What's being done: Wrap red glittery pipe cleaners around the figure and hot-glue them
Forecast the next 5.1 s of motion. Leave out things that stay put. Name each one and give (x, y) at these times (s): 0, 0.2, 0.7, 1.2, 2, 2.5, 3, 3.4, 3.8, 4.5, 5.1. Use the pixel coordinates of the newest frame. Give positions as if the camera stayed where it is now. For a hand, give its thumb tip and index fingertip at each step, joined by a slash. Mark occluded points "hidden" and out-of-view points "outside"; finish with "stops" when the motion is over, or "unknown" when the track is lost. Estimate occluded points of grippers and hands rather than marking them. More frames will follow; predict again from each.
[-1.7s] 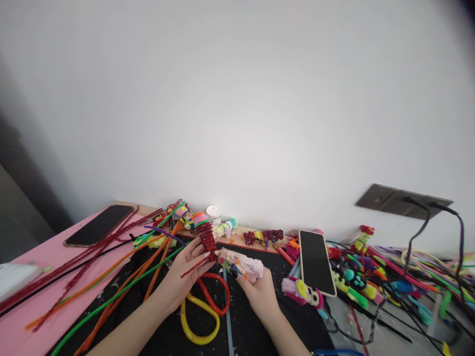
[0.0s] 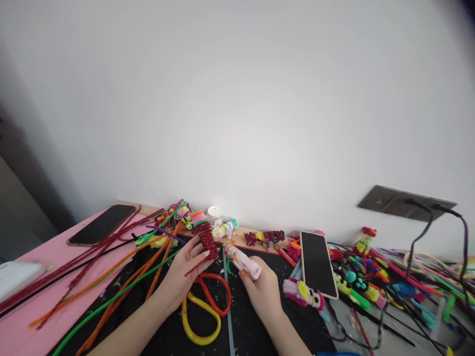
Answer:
figure wrapped in red glittery pipe cleaner: (205, 235) (200, 231) (220, 248) (226, 253) stops
left hand: (210, 250)/(203, 228) (209, 246)/(200, 228) (219, 265)/(213, 235) (225, 273)/(219, 236) (226, 272)/(218, 239) (223, 271)/(218, 237) (222, 271)/(220, 238) (223, 273)/(217, 237) (224, 270)/(218, 239) (224, 271)/(217, 240) (224, 273)/(215, 237)
right hand: (245, 270)/(244, 268) (252, 266)/(248, 252) (231, 287)/(234, 272) (242, 275)/(241, 288) (239, 274)/(239, 286) stops

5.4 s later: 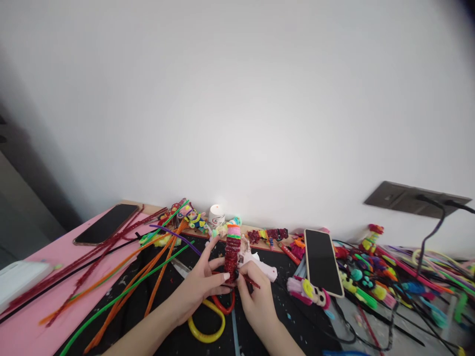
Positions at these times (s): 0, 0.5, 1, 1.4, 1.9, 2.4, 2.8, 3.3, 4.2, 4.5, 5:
figure wrapped in red glittery pipe cleaner: (232, 253) (232, 254) (230, 250) (226, 247) (213, 235) stops
left hand: (231, 271)/(216, 236) (230, 271)/(217, 236) (228, 269)/(212, 233) (225, 265)/(208, 231) (216, 249)/(200, 226) stops
right hand: (241, 273)/(239, 287) (240, 275)/(239, 287) (240, 280)/(235, 287) (240, 283)/(231, 277) (257, 272)/(254, 253) (250, 267)/(247, 263) (245, 274)/(244, 274) (246, 276)/(245, 278) (245, 274)/(242, 274) (246, 275)/(240, 270) (247, 274)/(241, 268)

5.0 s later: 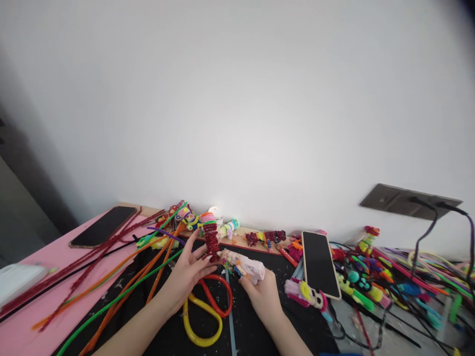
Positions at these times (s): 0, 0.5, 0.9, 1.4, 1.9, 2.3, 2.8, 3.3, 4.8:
figure wrapped in red glittery pipe cleaner: (211, 237) (211, 237) (209, 236) (209, 235) (229, 253) stops
left hand: (212, 252)/(199, 227) (210, 251)/(198, 228) (209, 250)/(195, 228) (211, 251)/(193, 227) (225, 270)/(213, 235) (224, 267)/(214, 234) (225, 272)/(216, 237) (221, 272)/(227, 244) (225, 270)/(221, 242)
right hand: (244, 276)/(238, 270) (245, 274)/(239, 269) (247, 272)/(243, 270) (252, 278)/(248, 250) (245, 279)/(244, 285) (246, 270)/(245, 282) (243, 271)/(241, 284) (242, 272)/(233, 280) (242, 272)/(233, 278)

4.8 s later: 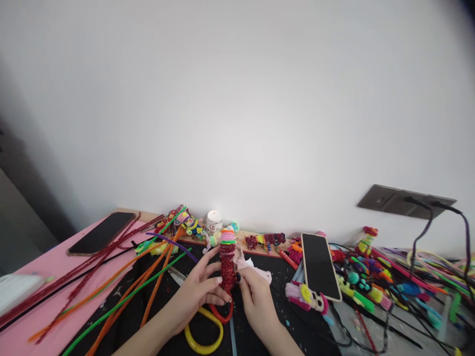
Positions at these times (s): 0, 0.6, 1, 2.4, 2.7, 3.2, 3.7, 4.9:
figure wrapped in red glittery pipe cleaner: (228, 260) (227, 261) (226, 261) (213, 245) (211, 244) (207, 242) stops
left hand: (225, 275)/(220, 247) (228, 279)/(219, 246) (229, 280)/(218, 246) (219, 262)/(206, 237) (215, 260)/(210, 239) (213, 257)/(206, 238) (213, 259)/(207, 240) (212, 258)/(205, 235)
right hand: (242, 277)/(233, 283) (240, 279)/(230, 283) (240, 280)/(230, 282) (255, 278)/(249, 255) (254, 278)/(250, 257) (242, 281)/(242, 281) (243, 281)/(241, 278) (245, 277)/(243, 275)

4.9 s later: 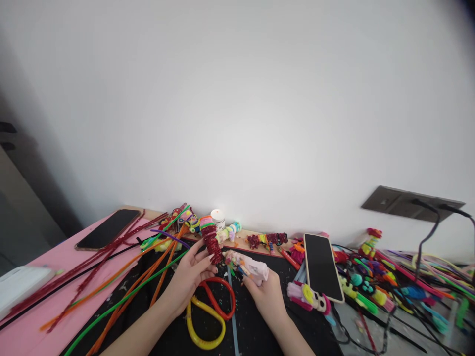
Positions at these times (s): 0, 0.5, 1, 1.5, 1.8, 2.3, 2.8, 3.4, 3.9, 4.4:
figure wrapped in red glittery pipe cleaner: (211, 239) (208, 238) (226, 254) (222, 254) (219, 254) (221, 257) (223, 256) (218, 259) stops
left hand: (215, 255)/(208, 234) (215, 253)/(206, 233) (227, 274)/(221, 244) (228, 270)/(225, 250) (227, 266)/(223, 249) (228, 270)/(225, 249) (228, 270)/(229, 253) (230, 271)/(229, 259) (231, 273)/(233, 263) (230, 272)/(230, 259)
right hand: (247, 275)/(245, 273) (253, 279)/(249, 258) (242, 285)/(240, 291) (246, 280)/(240, 287) (248, 278)/(240, 283) (247, 274)/(242, 280) (246, 275)/(241, 282) (242, 278)/(236, 285) stops

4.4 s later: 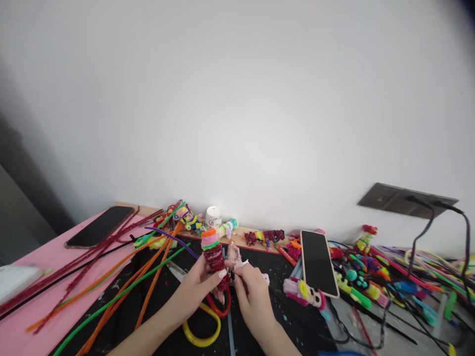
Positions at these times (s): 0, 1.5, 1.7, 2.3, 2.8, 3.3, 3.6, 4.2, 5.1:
figure wrapped in red glittery pipe cleaner: (215, 258) (222, 254) (221, 254) (219, 252) (210, 243) (219, 251) (221, 253) (221, 256) (210, 244)
left hand: (226, 270)/(227, 256) (227, 275)/(226, 248) (226, 275)/(225, 248) (223, 272)/(215, 243) (220, 260)/(211, 239) (223, 270)/(222, 245) (226, 274)/(226, 245) (226, 275)/(229, 246) (218, 261)/(213, 239)
right hand: (239, 276)/(232, 282) (242, 273)/(237, 282) (242, 273)/(236, 281) (236, 284)/(228, 292) (247, 276)/(240, 261) (234, 282)/(236, 264) (233, 282)/(231, 269) (232, 283)/(229, 271) (251, 279)/(245, 252)

